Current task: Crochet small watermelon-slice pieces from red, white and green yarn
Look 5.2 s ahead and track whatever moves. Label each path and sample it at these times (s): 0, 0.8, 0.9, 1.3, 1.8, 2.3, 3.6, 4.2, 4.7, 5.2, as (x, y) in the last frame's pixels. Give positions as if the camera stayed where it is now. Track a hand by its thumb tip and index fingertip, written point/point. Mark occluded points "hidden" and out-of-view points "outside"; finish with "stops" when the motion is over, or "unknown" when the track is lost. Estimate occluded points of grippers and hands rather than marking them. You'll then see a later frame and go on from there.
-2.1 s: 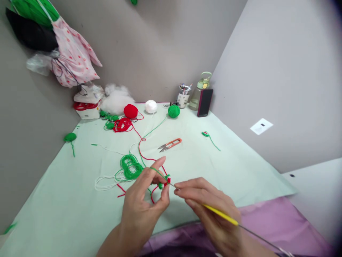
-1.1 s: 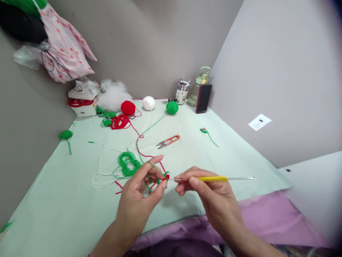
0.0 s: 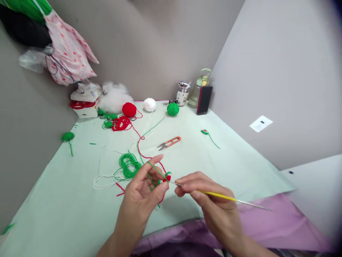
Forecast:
yellow-handled crochet hook: (219, 196) (215, 199) (214, 196) (206, 183) (204, 182) (201, 178) (214, 182) (199, 211) (210, 190) (208, 194)
crocheted watermelon slice with green tail: (166, 178) (166, 176) (166, 176) (164, 177) (164, 178) (165, 179) (166, 181) (170, 184) (172, 186) (172, 183)
left hand: (166, 179)/(159, 156) (168, 176)/(159, 155) (167, 176)/(158, 155) (164, 179)/(158, 156) (163, 180)/(158, 155) (163, 181)/(160, 156) (166, 173)/(164, 159) (169, 173)/(168, 159) stops
right hand: (190, 189)/(182, 192) (189, 190)/(180, 190) (189, 188)/(181, 188) (188, 181)/(182, 180) (187, 180)/(181, 179) (187, 177)/(179, 177) (188, 178)/(179, 177) (176, 188)/(168, 181) (184, 181)/(175, 179) (177, 185)/(167, 181)

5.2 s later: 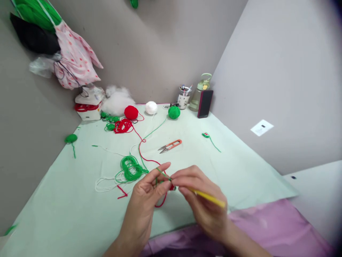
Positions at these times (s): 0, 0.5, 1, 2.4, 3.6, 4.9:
yellow-handled crochet hook: (209, 198) (211, 178) (211, 185) (207, 186) (214, 202) (198, 185)
left hand: (172, 179)/(169, 164) (166, 174)/(163, 164) (168, 176)/(163, 177) (170, 178)/(169, 173) (170, 178)/(164, 179) (171, 178)/(159, 158)
right hand: (177, 188)/(168, 184) (189, 177)/(182, 180) (184, 181)/(176, 183) (182, 178)/(174, 178) (185, 189)/(176, 190) (177, 184)/(168, 183)

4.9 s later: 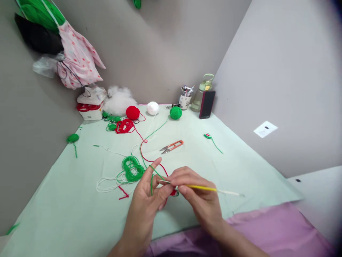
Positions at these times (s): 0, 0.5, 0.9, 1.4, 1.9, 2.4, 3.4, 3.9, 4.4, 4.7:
yellow-handled crochet hook: (201, 188) (201, 173) (212, 171) (211, 187) (211, 203) (194, 226) (216, 176) (203, 210) (217, 176) (205, 182)
crocheted watermelon slice with green tail: (175, 191) (183, 189) (191, 182) (177, 185) (174, 186) (172, 188) (169, 191) (170, 191) (171, 191) (178, 193)
left hand: (174, 180)/(161, 159) (142, 168)/(144, 175) (130, 165)/(128, 196) (155, 184)/(165, 187) (171, 178)/(171, 166) (172, 178)/(166, 160) (170, 179)/(170, 165) (173, 178)/(168, 163) (172, 178)/(170, 166) (179, 180)/(170, 161)
right hand: (180, 186)/(171, 185) (184, 176)/(177, 179) (195, 168)/(188, 168) (185, 178)/(179, 178) (179, 186)/(171, 183) (172, 192)/(164, 183) (194, 175)/(186, 178) (178, 187)/(167, 184) (195, 176)/(187, 178) (183, 179)/(175, 180)

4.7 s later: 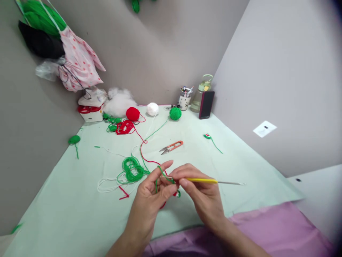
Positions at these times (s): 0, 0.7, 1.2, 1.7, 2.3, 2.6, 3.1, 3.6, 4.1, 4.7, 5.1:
yellow-handled crochet hook: (202, 181) (202, 182) (198, 211) (211, 182) (211, 176) (211, 175) (209, 182) (225, 126) (181, 149) (180, 144) (187, 139)
crocheted watermelon slice with green tail: (176, 192) (171, 191) (169, 191) (167, 192) (168, 199) (167, 202) (173, 194) (167, 169) (163, 172) (165, 180) (164, 169)
left hand: (177, 180)/(169, 161) (172, 176)/(163, 156) (175, 178)/(162, 155) (171, 175)/(168, 160) (174, 183)/(170, 161) (176, 186)/(173, 162) (178, 179)/(174, 160) (174, 161)/(173, 158) (166, 165)/(164, 168) (171, 172)/(166, 175) (169, 158)/(174, 163)
right hand: (180, 179)/(173, 179) (179, 179)/(172, 180) (175, 188)/(165, 181) (186, 179)/(179, 179) (190, 177)/(183, 179) (191, 178)/(184, 181) (186, 179)/(178, 182) (208, 126)/(200, 124) (172, 156)/(174, 166) (174, 148)/(181, 157) (181, 138)/(182, 149)

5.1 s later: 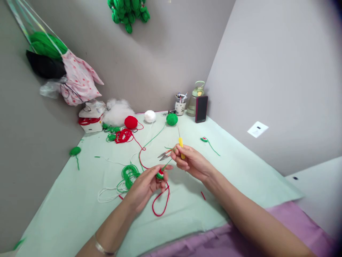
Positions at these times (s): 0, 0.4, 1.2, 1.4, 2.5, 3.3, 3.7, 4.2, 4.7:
yellow-handled crochet hook: (181, 145) (182, 145) (178, 147) (177, 149) (195, 134) (172, 166) (181, 149) (175, 155) (176, 162)
crocheted watermelon slice with green tail: (160, 175) (161, 173) (161, 170) (161, 170) hidden (198, 133) stops
red yarn strand: (161, 201) (161, 201) (161, 201) (161, 201) (161, 192) (162, 182) (152, 169) (168, 166) (164, 170)
left hand: (165, 165)/(171, 169) (167, 171)/(164, 162) (163, 169)/(159, 164) (163, 170)/(163, 167) (146, 170)/(145, 167) (160, 173)/(158, 176) (145, 157)/(146, 155) (164, 173)/(165, 170) (155, 164)/(163, 166)
right hand: (176, 145)/(178, 154) (176, 144)/(178, 154) (171, 148)/(174, 160) (168, 153)/(167, 159) (194, 135)/(189, 131) (163, 170)/(167, 174) (172, 152)/(173, 155) (165, 157)/(169, 167) (164, 168)/(170, 172)

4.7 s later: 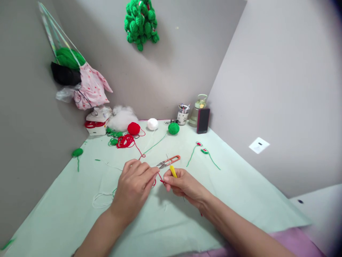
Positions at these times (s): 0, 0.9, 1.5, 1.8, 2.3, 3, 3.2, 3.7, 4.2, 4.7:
yellow-handled crochet hook: (174, 172) (183, 184) (184, 187) (183, 189) (201, 188) (190, 245) (201, 215) (191, 183) (187, 183) (196, 185)
red yarn strand: (161, 179) (168, 186) (168, 191) (168, 194) (163, 190) (164, 193) (166, 198) (165, 201) (170, 198) (179, 207)
left hand: (153, 172)/(160, 174) (163, 188)/(163, 196) (163, 190)/(160, 198) (165, 193)/(161, 197) (161, 188)/(153, 189) (164, 190)/(156, 186) (167, 193)/(158, 190) (165, 193)/(160, 191) (172, 200)/(161, 190) (150, 183)/(161, 189)
right hand: (161, 177)/(167, 182) (168, 186)/(173, 193) (166, 189)/(169, 193) (164, 192)/(169, 196) (194, 174)/(177, 189) (176, 214)/(163, 209) (178, 205)/(168, 203) (182, 184)/(175, 193) (180, 182)/(170, 190) (188, 186)/(180, 198)

